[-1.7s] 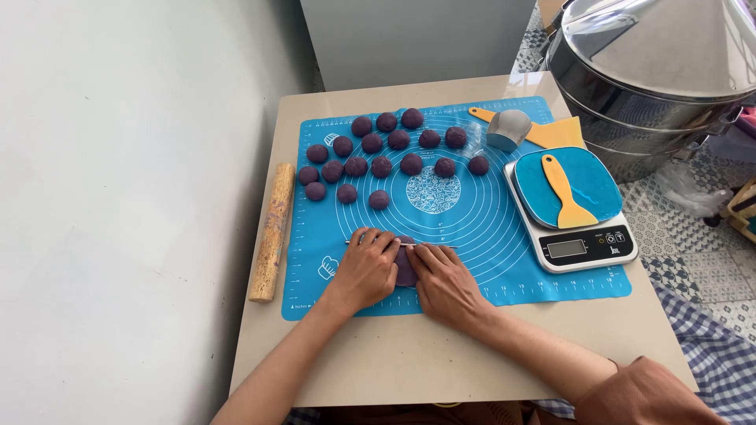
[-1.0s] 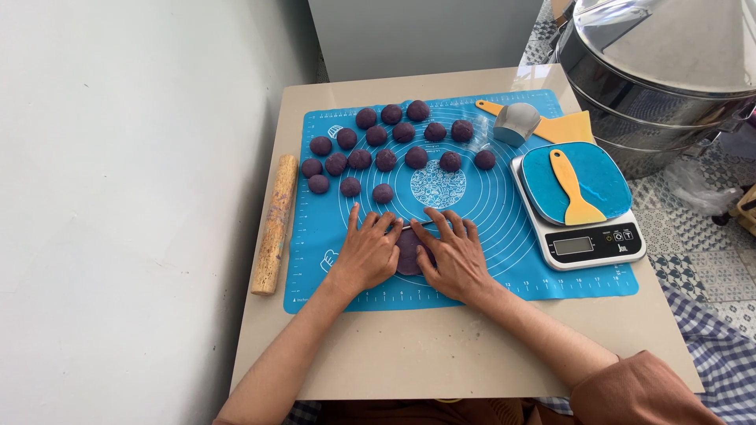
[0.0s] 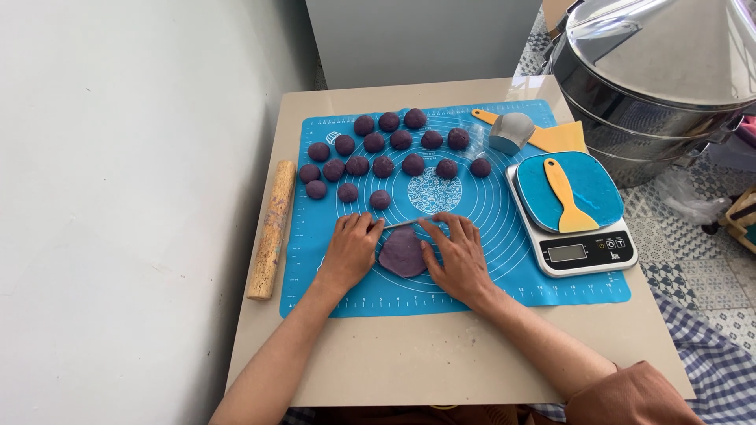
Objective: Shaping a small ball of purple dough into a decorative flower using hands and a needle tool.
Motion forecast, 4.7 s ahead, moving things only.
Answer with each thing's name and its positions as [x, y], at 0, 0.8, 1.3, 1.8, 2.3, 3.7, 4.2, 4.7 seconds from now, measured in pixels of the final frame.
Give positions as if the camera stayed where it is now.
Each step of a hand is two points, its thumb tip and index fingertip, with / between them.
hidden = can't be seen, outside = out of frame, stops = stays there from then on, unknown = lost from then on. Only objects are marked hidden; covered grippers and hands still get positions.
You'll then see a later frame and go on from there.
flattened purple dough disc: [403, 253] [412, 264] [419, 265] [389, 239] [391, 239] [404, 268] [407, 276] [413, 268]
thin metal needle tool: [403, 223] [432, 263] [432, 263] [434, 275] [489, 274] [503, 259] stops
left hand: [367, 235]/[383, 224] [407, 253]/[401, 250] [427, 268]/[419, 275] [390, 240]/[389, 234] [397, 247]/[393, 235] [414, 254]/[402, 266] [412, 257]/[407, 266] [416, 263]/[419, 251]
right hand: [425, 244]/[419, 225] [421, 255]/[415, 243] [420, 246]/[419, 255] [429, 274]/[416, 278] [464, 247]/[450, 231] [400, 277]/[422, 287] [404, 278]/[413, 285] [405, 265]/[415, 275]

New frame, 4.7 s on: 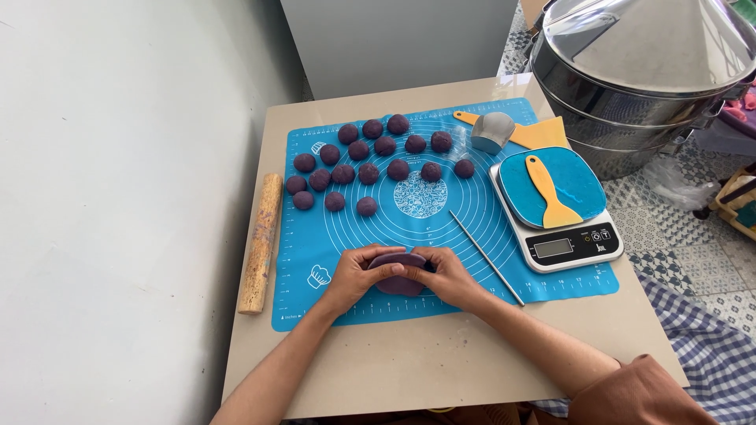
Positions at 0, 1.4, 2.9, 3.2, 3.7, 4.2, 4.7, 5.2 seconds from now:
left hand: [403, 266]/[405, 254] [406, 265]/[405, 266] [403, 258]/[403, 266] [399, 252]/[401, 256] [398, 256]/[398, 257] [413, 272]/[402, 279] [421, 286]/[398, 294] [414, 290]/[395, 294]
right hand: [391, 269]/[401, 278] [399, 258]/[403, 259] [400, 259]/[401, 261] [399, 257]/[401, 259] [395, 272]/[398, 271] [400, 256]/[404, 258] [400, 262]/[404, 264] [397, 271]/[401, 267]

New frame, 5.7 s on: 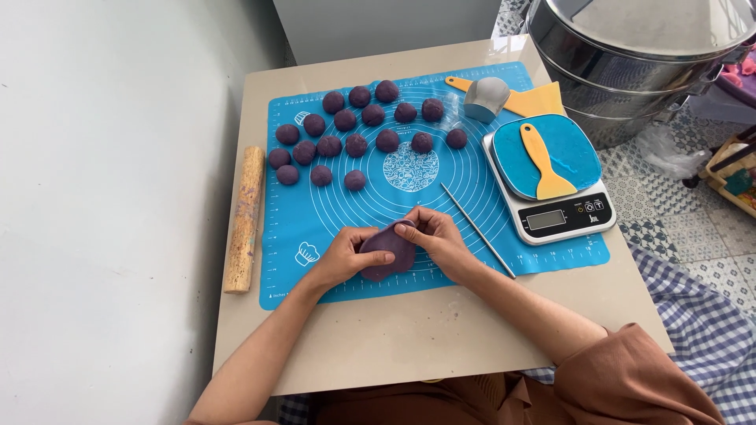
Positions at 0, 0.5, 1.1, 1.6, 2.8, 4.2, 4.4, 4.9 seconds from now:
left hand: [401, 259]/[389, 264] [393, 247]/[383, 248] [399, 257]/[391, 253] [395, 259]/[382, 261] [387, 239]/[381, 244] [385, 234]/[387, 244] [382, 230]/[390, 240] [389, 250]/[378, 257]
right hand: [389, 225]/[394, 231] [390, 241]/[403, 249] [389, 247]/[397, 247] [384, 258]/[384, 246] [385, 251]/[391, 249] [381, 248]/[392, 260] [378, 260]/[390, 264] [378, 256]/[394, 264]

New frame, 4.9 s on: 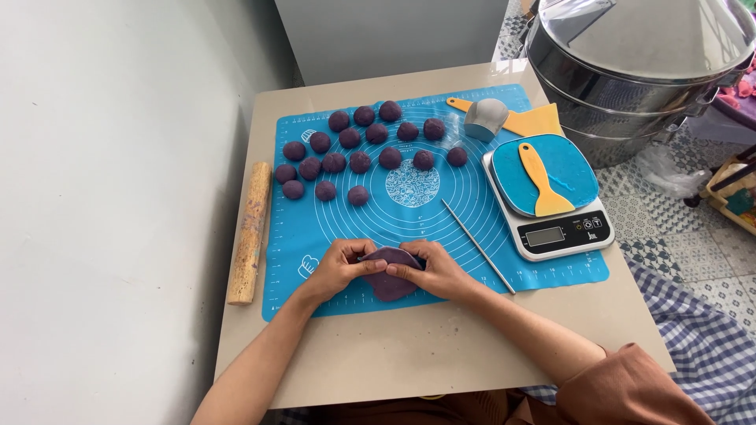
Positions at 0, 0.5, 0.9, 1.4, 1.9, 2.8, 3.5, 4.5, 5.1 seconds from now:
right hand: [380, 270]/[396, 277] [381, 270]/[394, 277] [385, 270]/[399, 279] [386, 267]/[401, 283] [386, 278]/[405, 281] [386, 260]/[396, 265] [382, 266]/[395, 275] [378, 261]/[392, 272] [386, 256]/[392, 262]

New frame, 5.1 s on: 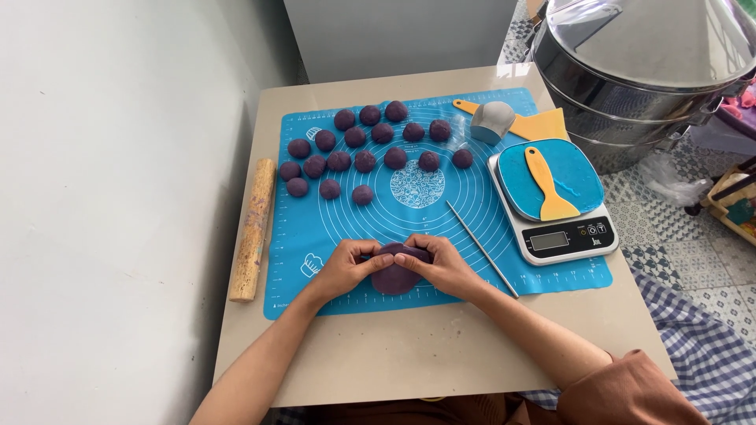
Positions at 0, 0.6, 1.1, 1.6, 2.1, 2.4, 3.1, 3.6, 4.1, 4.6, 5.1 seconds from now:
left hand: [398, 255]/[388, 272] [390, 241]/[384, 261] [397, 257]/[392, 260] [392, 248]/[387, 255] [389, 247]/[378, 258] [398, 266]/[392, 263] [406, 269]/[392, 274] [390, 239]/[395, 260] [386, 235]/[375, 254] [410, 287]/[388, 288] [401, 268]/[383, 278]
right hand: [392, 256]/[397, 263] [398, 263]/[389, 248] [396, 259]/[395, 256] [394, 256]/[395, 262] [388, 262]/[391, 259] [385, 271]/[394, 276] [397, 246]/[402, 262] [387, 262]/[392, 264] [394, 246]/[397, 265] [387, 259]/[405, 283] [387, 275]/[407, 283]

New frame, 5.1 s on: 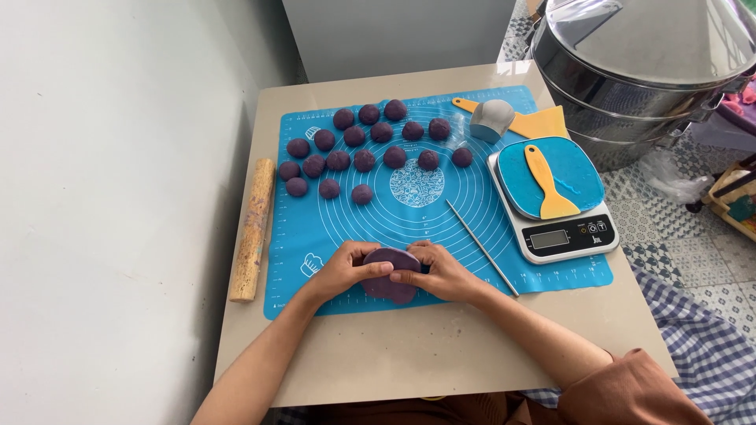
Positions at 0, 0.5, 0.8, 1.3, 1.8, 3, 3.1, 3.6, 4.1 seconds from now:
flattened purple dough disc: [391, 274] [385, 258] [383, 263] [387, 261] [389, 253] [385, 260] [378, 253] [386, 260] [387, 276]
left hand: [401, 268]/[383, 278] [392, 252]/[394, 254] [395, 260]/[398, 254] [394, 261]/[383, 260] [395, 253]/[380, 257] [388, 240]/[383, 253] [382, 232]/[378, 246] [399, 255]/[389, 263] [394, 250]/[396, 257]
right hand: [387, 275]/[407, 283] [387, 270]/[403, 281] [387, 273]/[403, 283] [396, 247]/[400, 268] [397, 249]/[403, 265] [384, 273]/[399, 271] [381, 279]/[393, 275] [396, 253]/[405, 271] [387, 268]/[400, 282]

